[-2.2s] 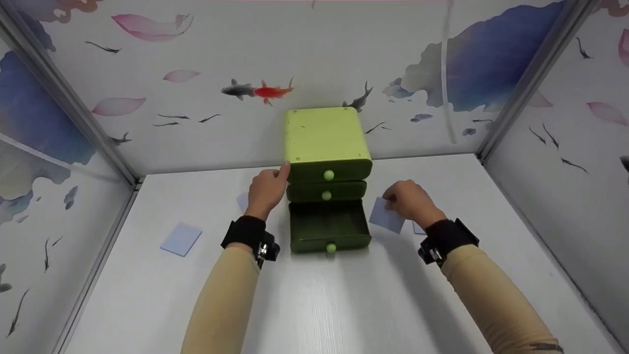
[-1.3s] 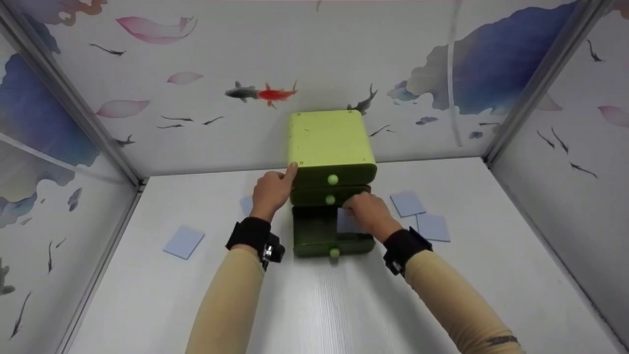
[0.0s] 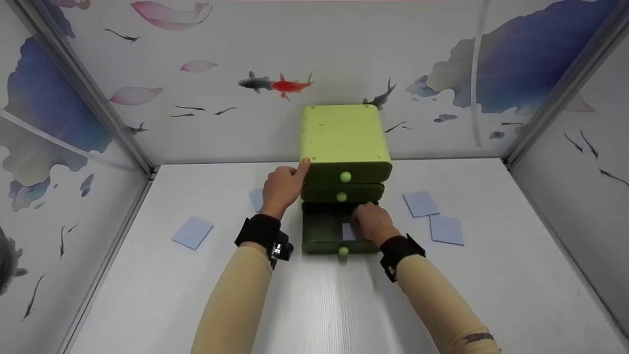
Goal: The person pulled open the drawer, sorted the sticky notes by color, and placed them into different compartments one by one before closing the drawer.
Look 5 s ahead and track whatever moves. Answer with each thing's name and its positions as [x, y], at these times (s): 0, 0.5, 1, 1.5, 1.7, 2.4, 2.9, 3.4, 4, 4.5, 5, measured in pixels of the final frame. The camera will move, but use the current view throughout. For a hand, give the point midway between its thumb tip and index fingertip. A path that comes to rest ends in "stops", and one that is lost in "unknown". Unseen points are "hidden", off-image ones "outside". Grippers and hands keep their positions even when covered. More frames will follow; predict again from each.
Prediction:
light blue sticky note pad: [446, 229] [446, 229] [446, 229] [446, 229] [443, 229] [442, 237] [442, 240] [439, 250] [419, 229] [384, 217] [350, 220]
right hand: [361, 225] [362, 221] [405, 220] [445, 223] [443, 228] [441, 237] [443, 242] [442, 237] [420, 211] [383, 201] [348, 208]

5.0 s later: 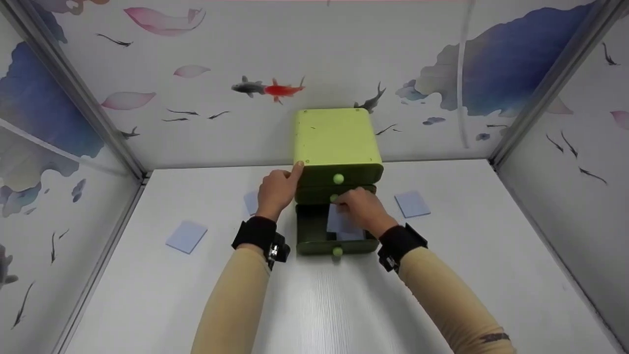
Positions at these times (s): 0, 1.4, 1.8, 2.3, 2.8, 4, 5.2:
light blue sticky note pad: [343, 219] [314, 233] [314, 233] [320, 233] stops
light blue sticky note pad: [412, 204] [412, 204] [412, 204] [412, 204] [412, 204] [402, 215] [405, 227]
right hand: [341, 209] [321, 230] [322, 227] [332, 228] [387, 223] [408, 220] [411, 215]

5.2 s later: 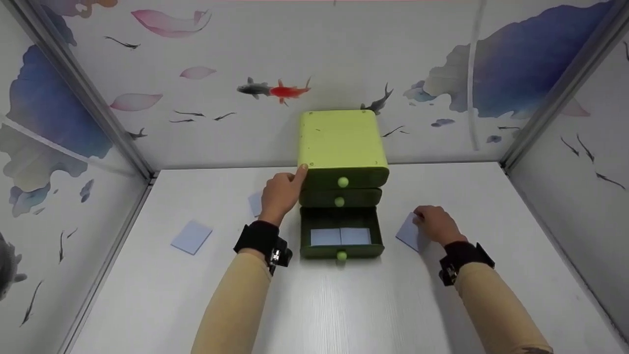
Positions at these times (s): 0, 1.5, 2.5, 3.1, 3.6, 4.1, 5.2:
light blue sticky note pad: [412, 232] [355, 225] [348, 234] [354, 235] stops
left hand: [308, 182] [306, 180] [307, 179] [307, 180] [300, 186] [280, 198] [274, 222]
right hand: [418, 219] [355, 216] [352, 226] [363, 224] [396, 199] [394, 177] [386, 175]

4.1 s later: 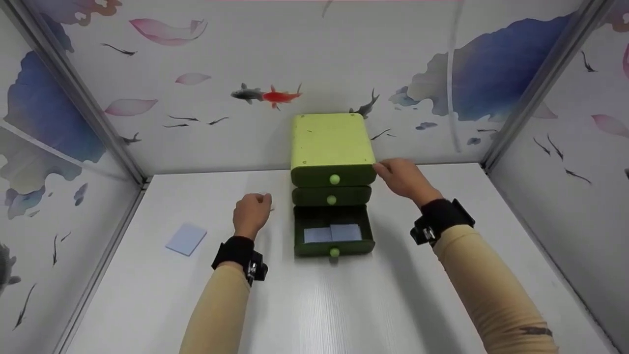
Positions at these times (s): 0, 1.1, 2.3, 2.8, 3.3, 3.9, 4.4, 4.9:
light blue sticky note pad: [250, 203] [250, 203] [264, 218] [265, 231] [263, 233] [267, 220] [288, 213] [309, 217]
left hand: [274, 198] [267, 222] [265, 224] [265, 230] [260, 223] [267, 205] [290, 197] [313, 204]

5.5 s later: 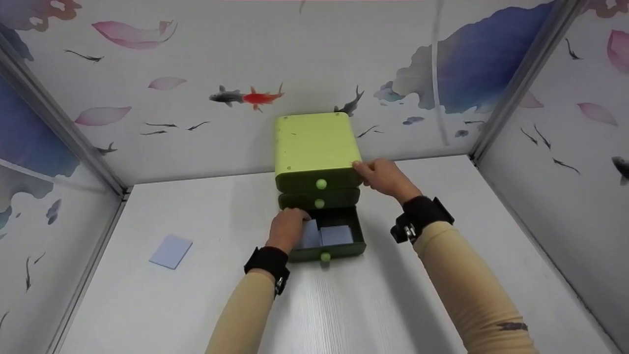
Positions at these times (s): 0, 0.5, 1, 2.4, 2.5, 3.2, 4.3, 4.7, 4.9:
light blue sticky note pad: [171, 252] [171, 252] [171, 252] [171, 252] [171, 252] [167, 250] [195, 252] [201, 255] [203, 259]
left hand: [311, 222] [316, 228] [315, 232] [236, 231] [229, 234] [195, 252] [202, 257] [208, 257] [209, 257]

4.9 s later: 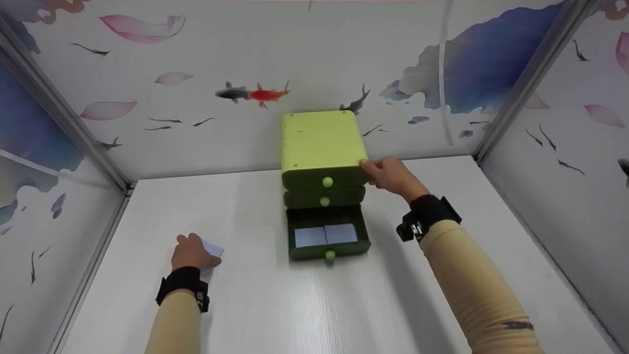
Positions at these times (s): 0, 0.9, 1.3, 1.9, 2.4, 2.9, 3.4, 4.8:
light blue sticky note pad: [207, 255] [219, 257] [230, 242] [272, 226] [302, 224] [314, 232] [316, 235] [308, 237]
left hand: [214, 254] [218, 238] [234, 222] [278, 206] [309, 206] [318, 219] [320, 226] [288, 204]

